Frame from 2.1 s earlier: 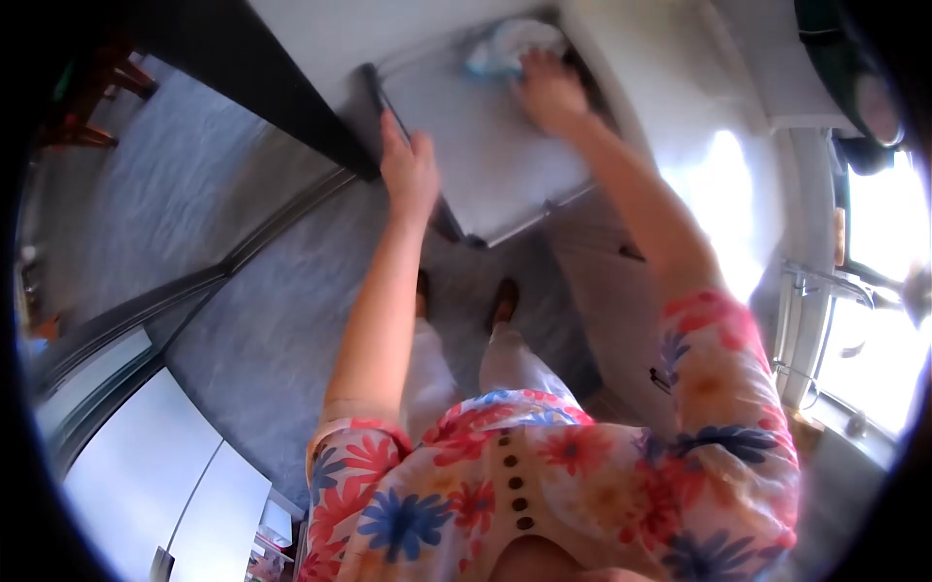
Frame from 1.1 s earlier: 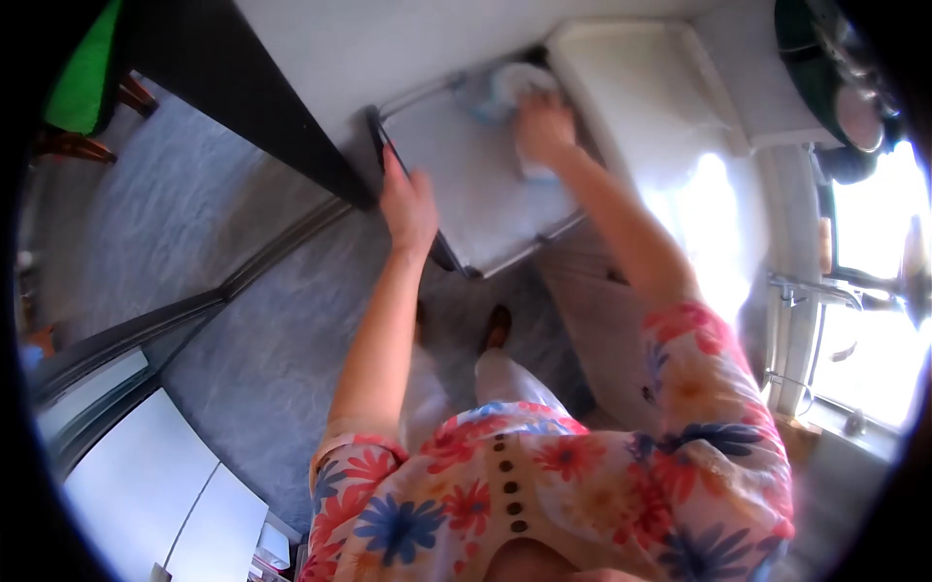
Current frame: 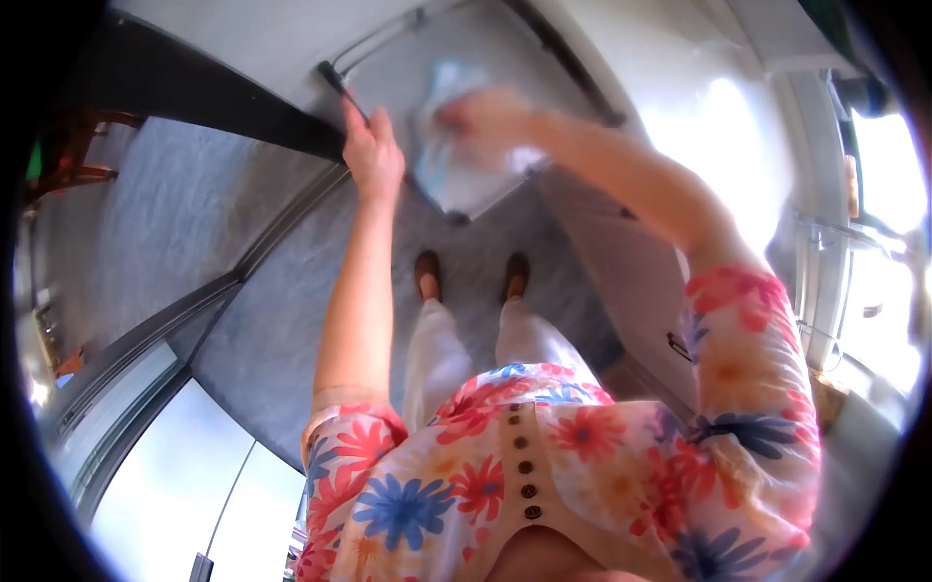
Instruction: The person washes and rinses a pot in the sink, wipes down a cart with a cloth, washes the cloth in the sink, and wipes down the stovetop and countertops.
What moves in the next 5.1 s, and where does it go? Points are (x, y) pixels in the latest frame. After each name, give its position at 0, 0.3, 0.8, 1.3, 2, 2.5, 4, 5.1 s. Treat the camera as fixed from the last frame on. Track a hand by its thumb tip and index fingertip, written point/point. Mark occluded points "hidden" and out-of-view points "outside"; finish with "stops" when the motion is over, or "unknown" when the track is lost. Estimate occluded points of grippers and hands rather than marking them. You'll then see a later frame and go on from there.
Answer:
white cloth with blue trim: (454, 116) (497, 102) (431, 76) (476, 61) (111, 146) (147, 71) (273, 160) (173, 170)
left hand: (380, 107)/(352, 91) (378, 108)/(352, 93) (376, 111)/(350, 94) (374, 109)/(345, 91) (328, 213)/(311, 196) (337, 268)/(325, 251) (310, 252)/(302, 237) (311, 276)/(304, 261)
right hand: (462, 141)/(448, 124) (476, 140)/(461, 126) (407, 100)/(410, 82) (454, 72)/(461, 56) (107, 77)/(126, 51) (142, 32)/(166, 43) (275, 108)/(281, 122) (175, 88)/(196, 97)

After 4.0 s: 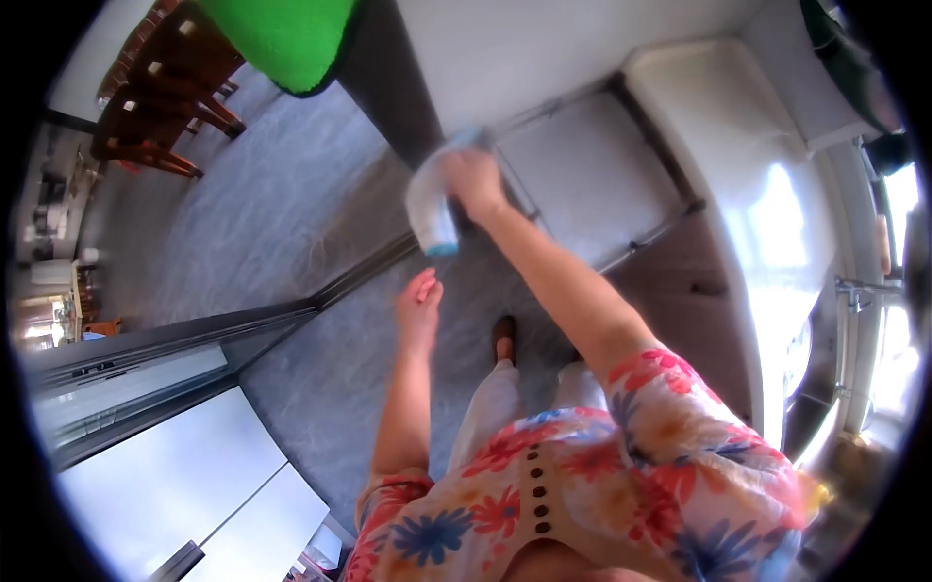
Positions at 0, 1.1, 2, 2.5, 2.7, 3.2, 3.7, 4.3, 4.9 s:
white cloth with blue trim: (433, 196) (379, 174) (543, 322) (483, 201) (476, 157) (505, 273) (558, 318) (689, 395) (754, 369)
clear round plastic tray: hidden hidden hidden (736, 132) (720, 156) (610, 180) (647, 202) (666, 220) (624, 191)
left hand: (439, 285)/(431, 271) (431, 307)/(423, 294) (541, 307)/(542, 297) (459, 193)/(453, 185) (456, 155)/(440, 158) (498, 254)/(497, 244) (570, 293)/(570, 287) (698, 387)/(703, 374) (595, 208)/(586, 227)
right hand: (443, 153)/(443, 166) (401, 105)/(410, 120) (787, 139)/(772, 151) (792, 160)/(788, 163) (781, 193)/(771, 182) (670, 200)/(668, 189) (679, 303)/(672, 297) (705, 377)/(688, 367) (778, 360)/(764, 345)

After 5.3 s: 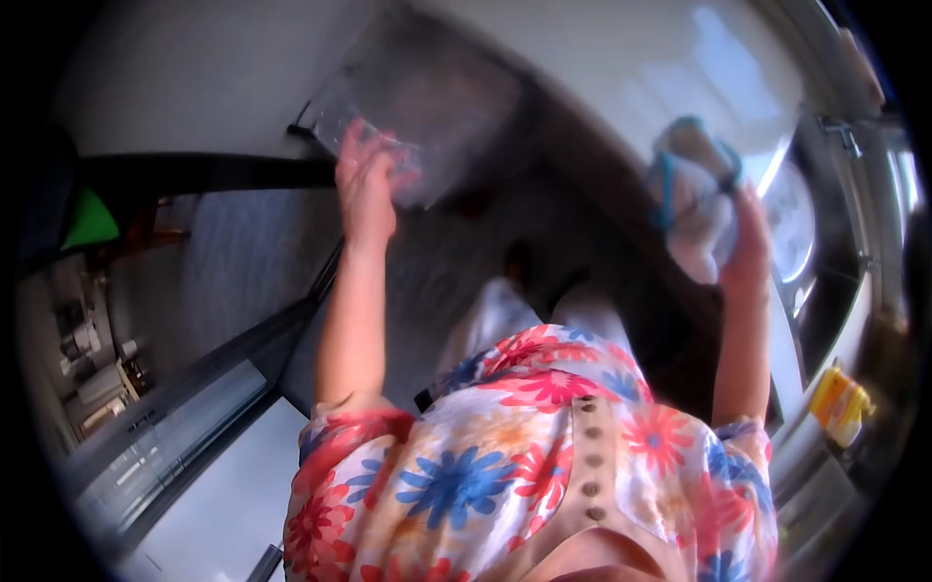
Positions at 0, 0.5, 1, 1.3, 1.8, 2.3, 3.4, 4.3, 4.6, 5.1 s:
white cloth with blue trim: (695, 196) (619, 140) (637, 141) (666, 131) (643, 125) (686, 66) (683, 172) (823, 257) (766, 245) (661, 243)
clear round plastic tray: (415, 116) (611, 139) (635, 137) (637, 128) (652, 136) (691, 143) (650, 134) (597, 81) (630, 106) (765, 210)
left hand: (387, 159)/(364, 122) (544, 110)/(535, 52) (581, 89)/(574, 33) (601, 79)/(578, 25) (596, 84)/(587, 68) (624, 107)/(598, 79) (580, 46)/(580, 45) outside outside (671, 85)/(671, 44)
right hand: (741, 188)/(713, 157) (595, 179)/(583, 169) (616, 175)/(603, 164) (645, 167)/(636, 158) (602, 140)/(601, 125) (676, 57)/(676, 54) (673, 151)/(666, 142) (821, 253)/(808, 214) (799, 230)/(791, 211) (682, 209)/(654, 191)

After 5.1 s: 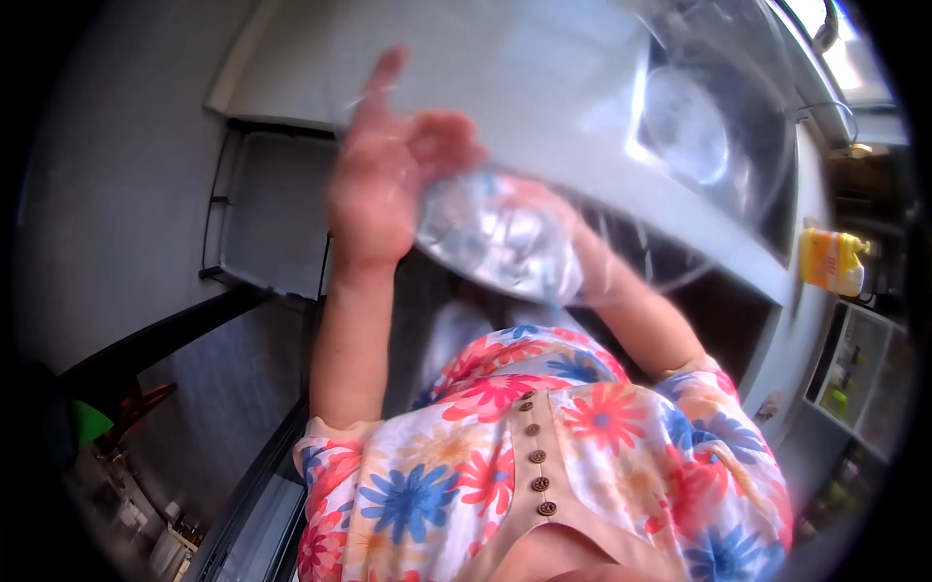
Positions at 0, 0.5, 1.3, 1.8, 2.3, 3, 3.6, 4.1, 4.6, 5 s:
white cloth with blue trim: (498, 236) (577, 156) (633, 181) (638, 162) (753, 204) (692, 127) (590, 58) stops
clear round plastic tray: (568, 153) (449, 138) (270, 226) hidden hidden hidden hidden hidden hidden hidden
yellow detergent jug: (834, 260) (834, 260) (834, 260) (834, 260) (834, 260) (840, 245) (825, 36) (804, 6) outside outside
left hand: (385, 120)/(404, 61) (372, 172)/(368, 121) (239, 272)/(243, 276) (469, 184)/(425, 134) (759, 208)/(752, 179) (693, 133)/(687, 109) (589, 84)/(591, 61) unknown
right hand: (499, 196)/(471, 193) (611, 111)/(574, 104) (656, 151)/(641, 137) (657, 137)/(627, 115) (868, 295)/(868, 287) (866, 260)/(866, 252) unknown

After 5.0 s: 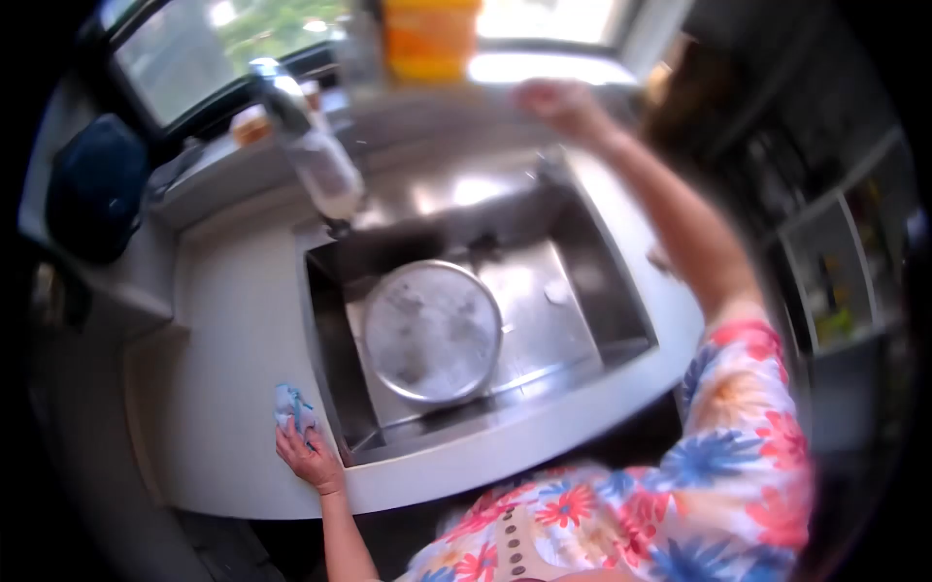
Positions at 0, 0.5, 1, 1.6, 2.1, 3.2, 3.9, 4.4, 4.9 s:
white cloth with blue trim: (294, 410) (290, 421) (600, 361) (566, 394) (424, 429) (463, 350) (436, 356) (447, 323) (454, 351)
brown rag: (663, 259) (663, 259) (663, 259) (663, 259) (605, 259) (439, 307) stops
brown rag: (762, 420) (762, 420) (762, 420) (720, 395) (607, 255) (439, 307) stops
small pale gray rag: (773, 493) (773, 493) (768, 475) (721, 392) (607, 258) hidden hidden hidden hidden
left hand: (305, 432)/(290, 419) (286, 410)/(267, 402) (602, 368)/(589, 342) (565, 408)/(561, 390) (425, 442)/(416, 429) (450, 343)/(442, 332) (424, 319)/(431, 323) (450, 331)/(445, 318) (443, 350)/(437, 349)
right hand: (524, 107)/(515, 101) (729, 440)/(731, 434) (761, 489)/(767, 487) (715, 382)/(718, 376) (612, 261)/(619, 251) (481, 341)/(479, 329) (433, 326)/(436, 330) (464, 317)/(474, 318) (467, 344)/(470, 341)

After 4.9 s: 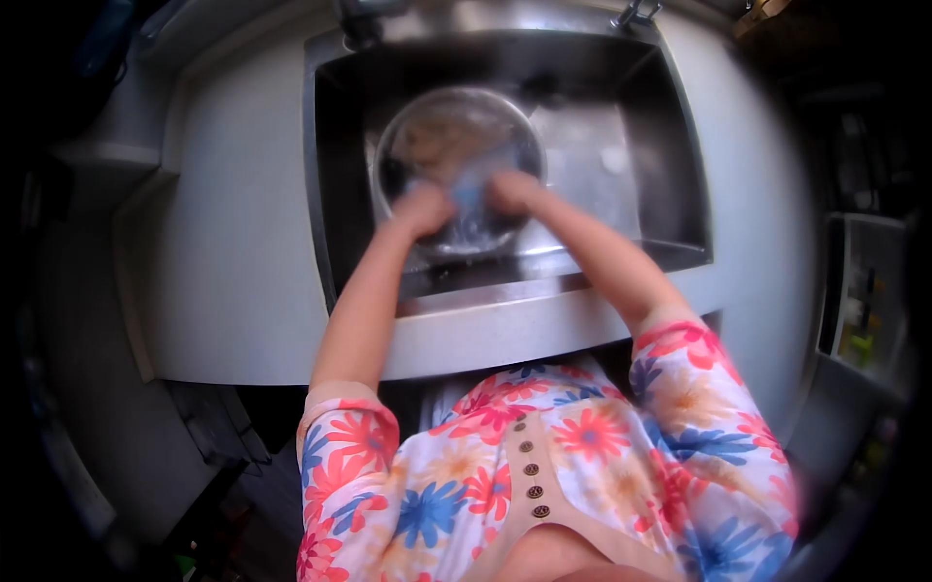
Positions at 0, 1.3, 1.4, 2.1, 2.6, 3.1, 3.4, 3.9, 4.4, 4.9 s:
white cloth with blue trim: (469, 204) (452, 213) (471, 181) (469, 176) (505, 173) (479, 172) (518, 154) (730, 270) (761, 516) (723, 532)
left hand: (452, 203)/(445, 203) (442, 166)/(477, 173) (436, 160)/(478, 156) (494, 179)/(493, 182) (495, 158)/(534, 177) (510, 189)/(498, 176) (528, 174)/(502, 143) (769, 232)/(760, 211) (758, 516)/(774, 499) (736, 518)/(750, 516)
right hand: (486, 193)/(492, 190) (461, 243)/(462, 232) (467, 153)/(465, 153) (441, 129)/(450, 126) (546, 93)/(498, 119) (472, 135)/(474, 149) (528, 143)/(532, 146) (766, 380)/(775, 326) (756, 524)/(760, 517) (714, 548)/(722, 553)

